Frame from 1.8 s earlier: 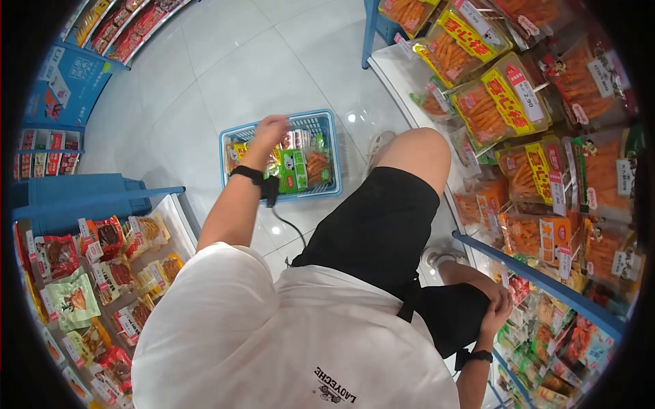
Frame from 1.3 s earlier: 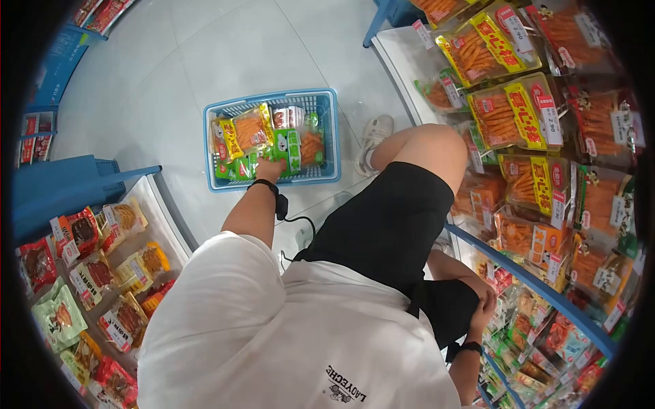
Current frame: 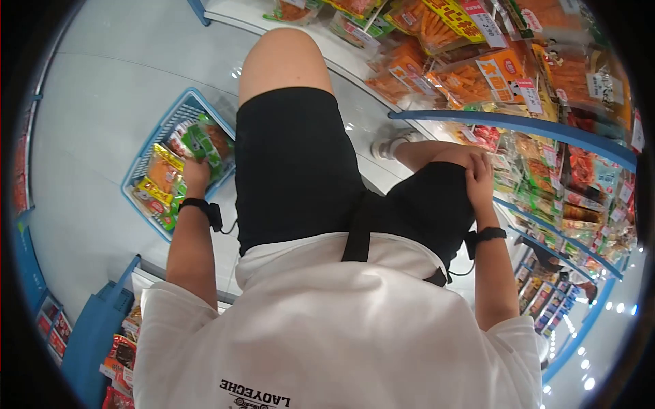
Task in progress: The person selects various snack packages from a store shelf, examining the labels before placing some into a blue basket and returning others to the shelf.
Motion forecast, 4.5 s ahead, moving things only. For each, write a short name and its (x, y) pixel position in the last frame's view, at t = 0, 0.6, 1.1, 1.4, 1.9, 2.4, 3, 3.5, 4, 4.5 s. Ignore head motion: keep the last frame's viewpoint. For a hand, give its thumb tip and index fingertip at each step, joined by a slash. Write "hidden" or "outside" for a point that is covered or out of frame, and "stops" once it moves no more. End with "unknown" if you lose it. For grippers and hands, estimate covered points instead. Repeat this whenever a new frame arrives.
green snack pouch with orange sticks: (212, 141) (194, 154) (430, 184) (508, 201) (492, 160) (536, 162) (588, 189) (553, 169) (438, 115) (390, 74)
green snack pouch with orange sticks: (203, 143) (158, 118) (465, 227) (431, 172) (408, 179) (373, 161) (341, 146) (346, 147) (279, 117) (256, 145)
green snack pouch with orange sticks: (207, 142) (178, 134) hidden hidden hidden hidden (368, 182) (374, 185) (317, 135) (284, 121)
left hand: (205, 159)/(198, 160) (95, 218)/(97, 184) (502, 200)/(512, 183) (427, 161)/(417, 100) (386, 184)/(389, 156) (334, 164)/(358, 145) (320, 146)/(341, 134) (325, 145)/(340, 137) (254, 114)/(280, 106) (243, 117)/(277, 109)
right hand: (470, 167)/(473, 155) (443, 174)/(448, 130) (449, 238)/(442, 199) (448, 196)/(435, 174) (487, 173)/(460, 155) (535, 183)/(521, 156) (555, 195)/(544, 166) (531, 184)/(520, 164) (428, 113)/(421, 110) (381, 78)/(381, 80)

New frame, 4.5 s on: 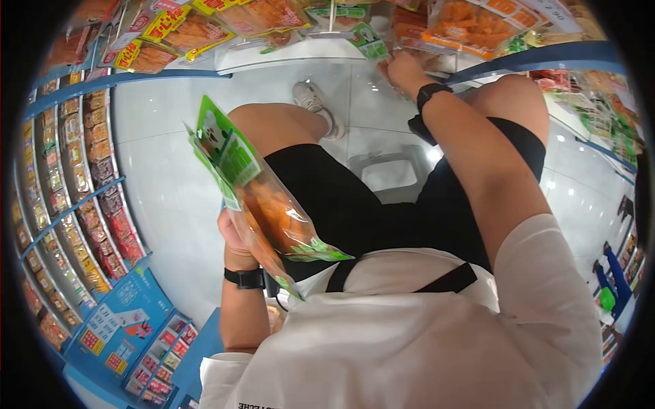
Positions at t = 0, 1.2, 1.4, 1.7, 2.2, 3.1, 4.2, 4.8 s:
green snack pouch with orange sticks: (383, 57) (370, 49) (366, 50) (367, 50) (338, 20) hidden hidden hidden
green snack pouch with orange sticks: (246, 220) (246, 209) (246, 208) (247, 207) (250, 200) (274, 205) (273, 83) (275, 68)
green snack pouch with orange sticks: (264, 189) (270, 183) (269, 181) (270, 180) (286, 181) (363, 202) (508, 150) (512, 147)
left hand: (230, 204)/(251, 185) (233, 187)/(259, 177) (235, 184)/(263, 174) (231, 191)/(262, 172) (233, 190)/(257, 171) (294, 228)/(293, 203) (258, 79)/(261, 87) (255, 60)/(256, 62)
right hand: (385, 61)/(390, 61) (367, 47)/(369, 49) (364, 48)/(368, 50) (363, 44)/(367, 52) (354, 70)/(363, 73) (422, 199)/(403, 189) (545, 151)/(540, 161) (549, 151)/(544, 149)

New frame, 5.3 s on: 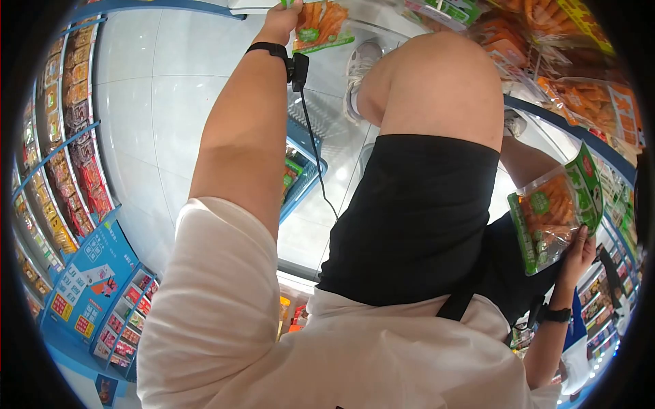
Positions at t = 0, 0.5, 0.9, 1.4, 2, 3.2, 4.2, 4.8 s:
green snack pouch with orange sticks: (555, 210) (555, 210) (555, 210) (555, 209) (554, 208) (559, 236) (481, 113) (414, 55)
left hand: (299, 1)/(295, 7) (299, 7)/(297, 8) (301, 9)/(301, 10) (296, 3)/(296, 5) (293, 11)/(268, 23) (545, 220)/(560, 182) (458, 103)/(454, 94) (398, 48)/(392, 44)
right hand: (584, 227)/(579, 228) (584, 228)/(580, 223) (584, 228)/(579, 227) (585, 227)/(580, 226) (585, 227)/(579, 229) (585, 263)/(587, 232) (564, 244)/(573, 228) (580, 226)/(579, 217)

